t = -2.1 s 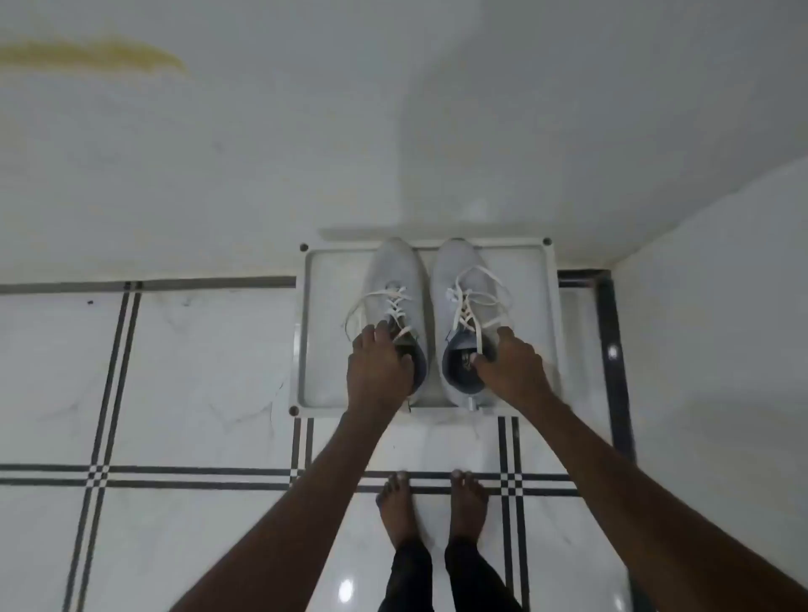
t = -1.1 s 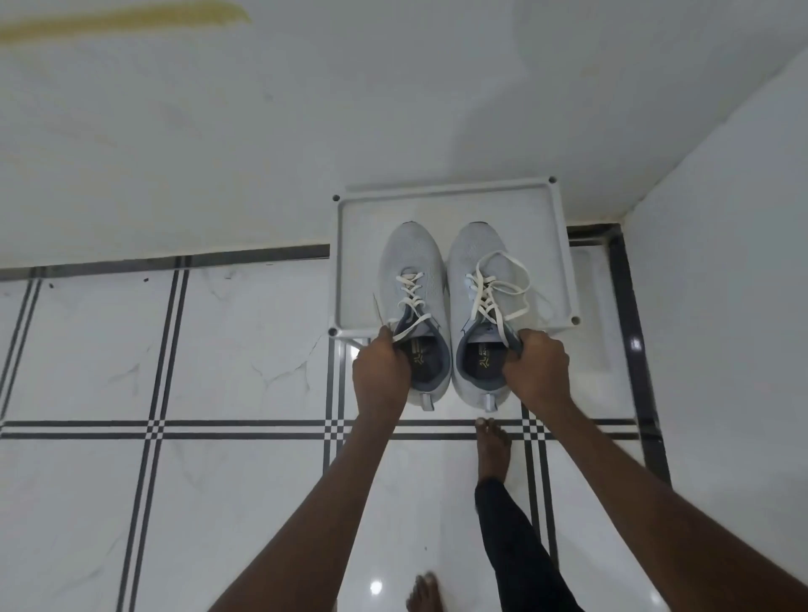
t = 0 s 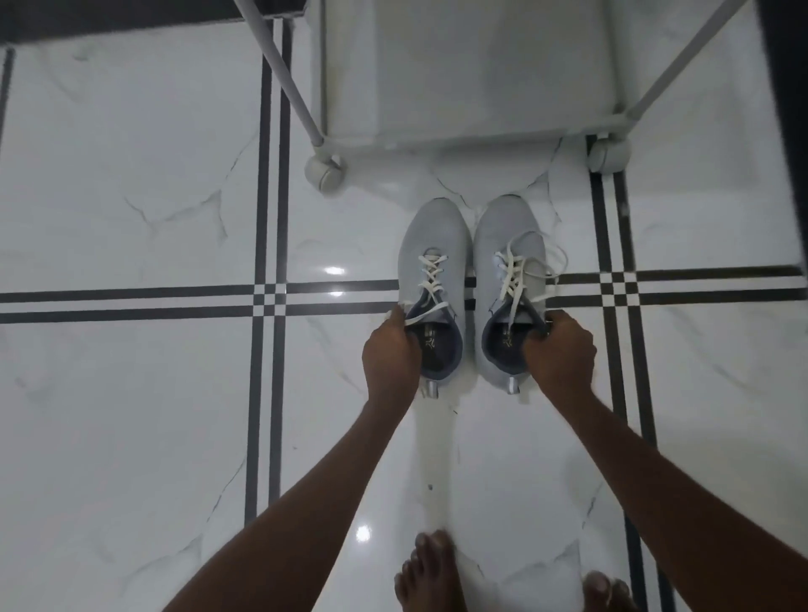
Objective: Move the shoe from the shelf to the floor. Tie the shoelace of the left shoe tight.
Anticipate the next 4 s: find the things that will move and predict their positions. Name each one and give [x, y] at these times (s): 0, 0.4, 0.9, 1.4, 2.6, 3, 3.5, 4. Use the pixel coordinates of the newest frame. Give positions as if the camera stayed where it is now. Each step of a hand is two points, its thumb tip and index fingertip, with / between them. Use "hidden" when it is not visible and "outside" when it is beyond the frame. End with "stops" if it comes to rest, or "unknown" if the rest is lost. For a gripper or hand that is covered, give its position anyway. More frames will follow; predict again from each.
grey sneaker with white laces: [434, 293] [373, 278] [361, 281] [355, 282] [356, 286] [354, 288] [352, 290] [347, 296]
left hand: [398, 330]/[403, 309] [349, 313]/[354, 293] [345, 275]/[340, 297] [302, 271]/[301, 280] [314, 299]/[315, 293] [306, 271]/[307, 262] [351, 254]/[349, 256] [340, 237]/[344, 254]
right hand: [540, 335]/[545, 329] [399, 294]/[399, 270] [370, 273]/[373, 273] [406, 246]/[411, 247] [424, 280]/[413, 282] [389, 263]/[385, 279] [369, 245]/[359, 237] [364, 241]/[353, 245]

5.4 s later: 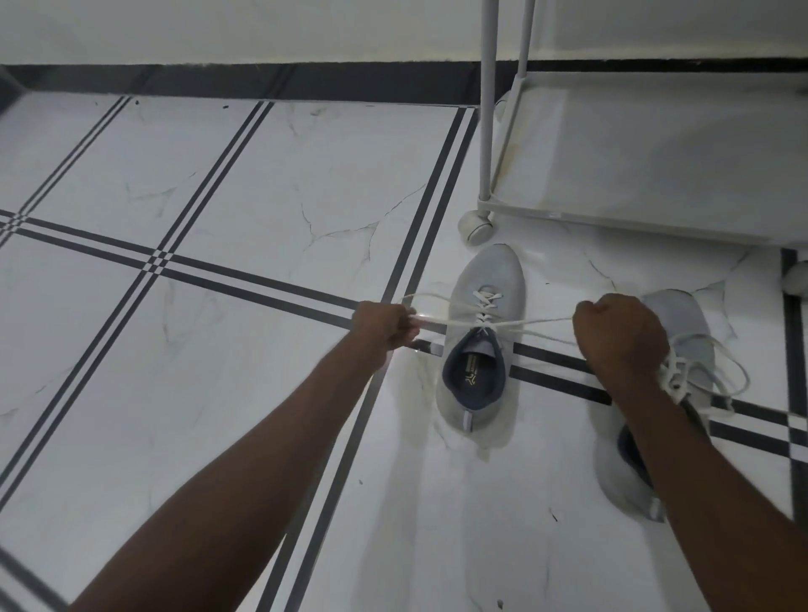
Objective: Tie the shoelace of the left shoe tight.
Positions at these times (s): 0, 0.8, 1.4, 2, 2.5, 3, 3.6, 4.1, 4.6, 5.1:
left hand: [412, 316]/[415, 321] [451, 333]/[456, 333] [438, 351]/[433, 358] [480, 306]/[481, 310] [473, 329]/[479, 317] [480, 321]/[481, 332] [484, 321]/[469, 331] [473, 332]/[463, 330] [472, 329]/[475, 331] [476, 332]/[474, 328]
right hand: [598, 314]/[591, 334] [518, 337]/[516, 339] [520, 351]/[524, 354] [491, 322]/[489, 324] [496, 325]/[481, 313] [492, 330]/[476, 311] [490, 334]/[485, 327] [491, 334]/[490, 328] [495, 337]/[476, 331] [502, 340]/[479, 334]

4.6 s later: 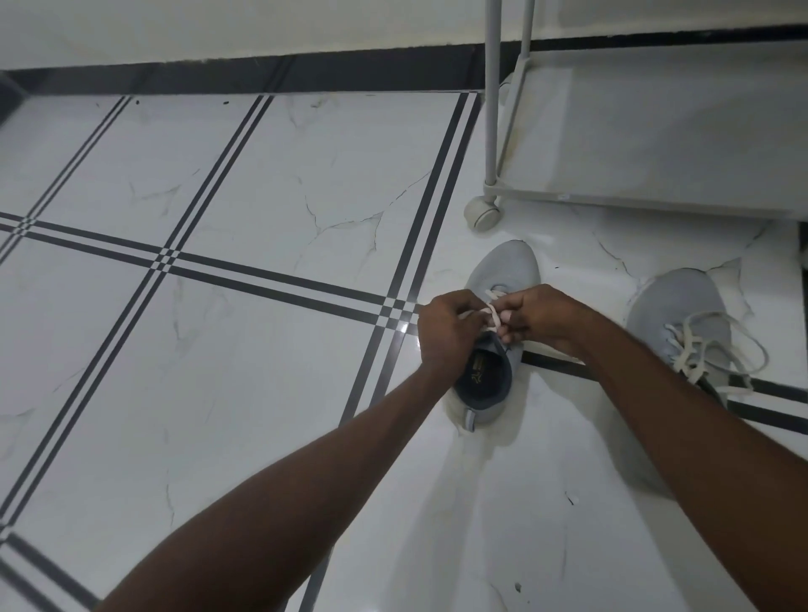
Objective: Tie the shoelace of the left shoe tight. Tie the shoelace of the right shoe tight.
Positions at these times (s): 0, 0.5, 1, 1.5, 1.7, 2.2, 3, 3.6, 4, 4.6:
grey sneaker with white laces: [492, 334] [492, 338] [496, 338] [506, 326] [507, 327] [509, 328] [505, 332] [503, 334] [505, 331] [538, 330]
grey sneaker with white laces: [680, 363] [680, 363] [680, 363] [680, 363] [680, 363] [680, 363] [680, 363] [680, 363] [680, 363] [697, 383]
left hand: [482, 315]/[485, 317] [486, 317]/[484, 313] [485, 314]/[485, 314] [457, 339]/[454, 348] [467, 328]/[461, 344] [477, 360]/[458, 355] [478, 363]/[478, 385] [467, 349]/[463, 369] [500, 362]/[470, 339] [695, 351]/[681, 346]
right hand: [506, 322]/[487, 317] [513, 325]/[489, 320] [505, 316]/[503, 319] [540, 315]/[545, 318] [539, 314]/[541, 319] [535, 301]/[531, 308] [535, 302]/[538, 309] [529, 288]/[532, 298] [519, 328]/[534, 328] [736, 353]/[729, 352]

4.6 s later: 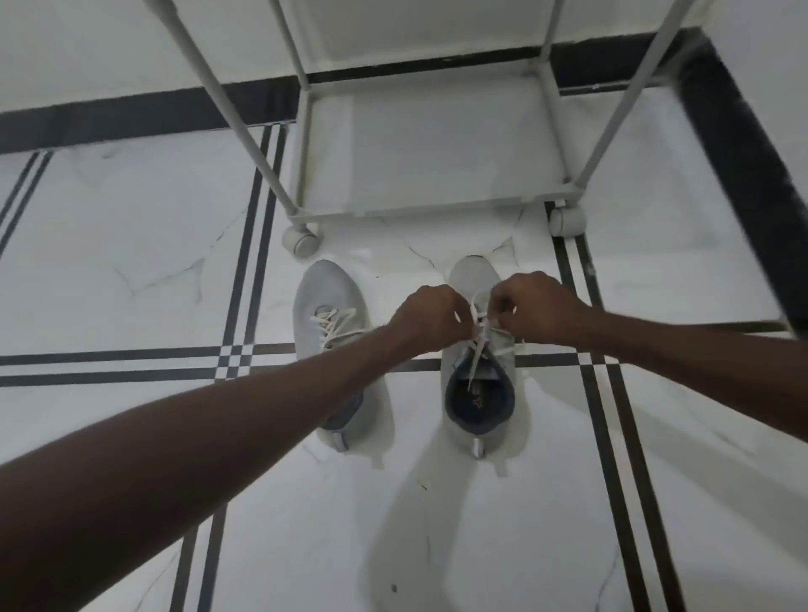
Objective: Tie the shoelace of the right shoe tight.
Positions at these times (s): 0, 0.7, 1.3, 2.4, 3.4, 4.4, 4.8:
left hand: [471, 327]/[466, 325] [442, 244]/[447, 250] [473, 334]/[451, 345] [418, 349]/[425, 352] [485, 328]/[474, 332] [474, 303]/[470, 304] [471, 304]/[468, 297]
right hand: [499, 321]/[495, 321] [557, 302]/[560, 307] [505, 337]/[516, 360] [559, 358]/[544, 354] [496, 292]/[491, 278] [493, 318]/[480, 317] [483, 316]/[470, 325]

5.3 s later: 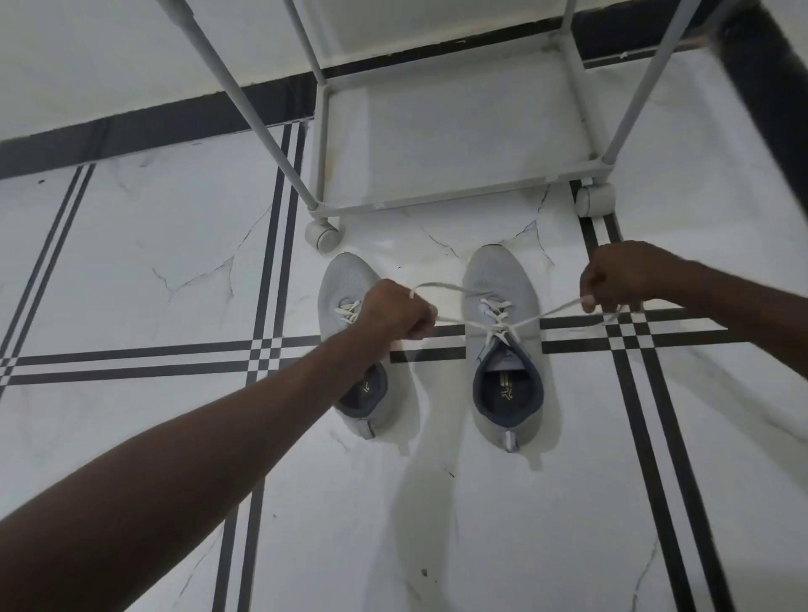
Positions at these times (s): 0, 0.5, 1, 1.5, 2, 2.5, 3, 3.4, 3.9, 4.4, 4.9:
left hand: [431, 315]/[422, 321] [484, 344]/[485, 335] [449, 352]/[463, 355] [440, 369]/[446, 366] [468, 325]/[475, 327] [484, 318]/[489, 320] [487, 320]/[494, 311] [486, 331]/[492, 327] [502, 322]/[505, 327] [498, 322]/[491, 321] [492, 322]/[488, 320]
right hand: [586, 303]/[587, 308] [528, 349]/[514, 338] [573, 350]/[561, 354] [566, 355]/[555, 359] [533, 347]/[522, 347] [502, 339]/[493, 336] [506, 326]/[495, 319] [499, 330]/[494, 315] [513, 343]/[512, 320] [514, 328]/[500, 325] [518, 325]/[518, 323]

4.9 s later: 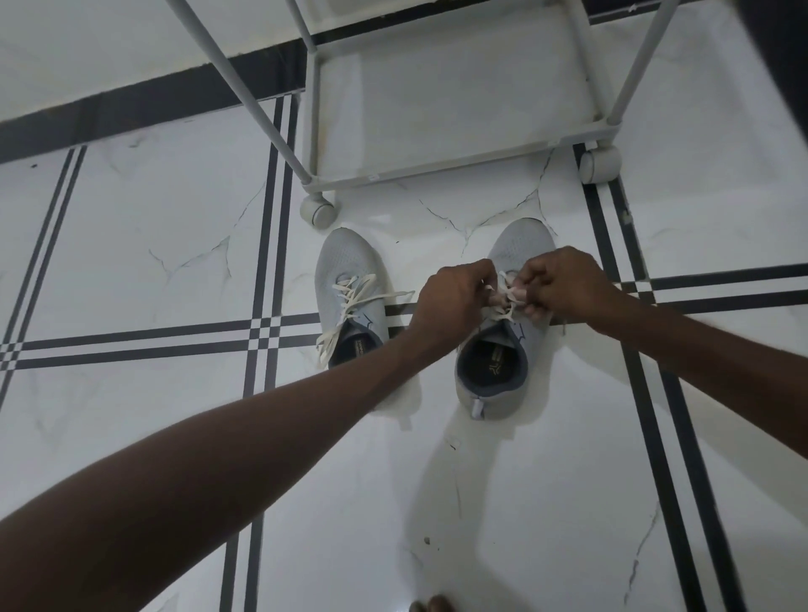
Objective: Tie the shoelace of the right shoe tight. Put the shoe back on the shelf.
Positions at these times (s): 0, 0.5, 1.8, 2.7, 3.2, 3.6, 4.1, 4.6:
grey sneaker with white laces: [352, 315] [352, 315] [352, 315] [390, 309] [155, 34] hidden outside outside
grey sneaker with white laces: [505, 319] [507, 312] [506, 315] [463, 296] outside hidden outside outside
left hand: [490, 294]/[486, 292] [468, 311]/[459, 312] [459, 328]/[449, 341] [376, 344]/[369, 335] [96, 172]/[45, 123] unknown
right hand: [517, 297]/[517, 295] [536, 296]/[540, 298] [535, 290]/[528, 258] [491, 338]/[502, 332] [612, 54]/outside unknown

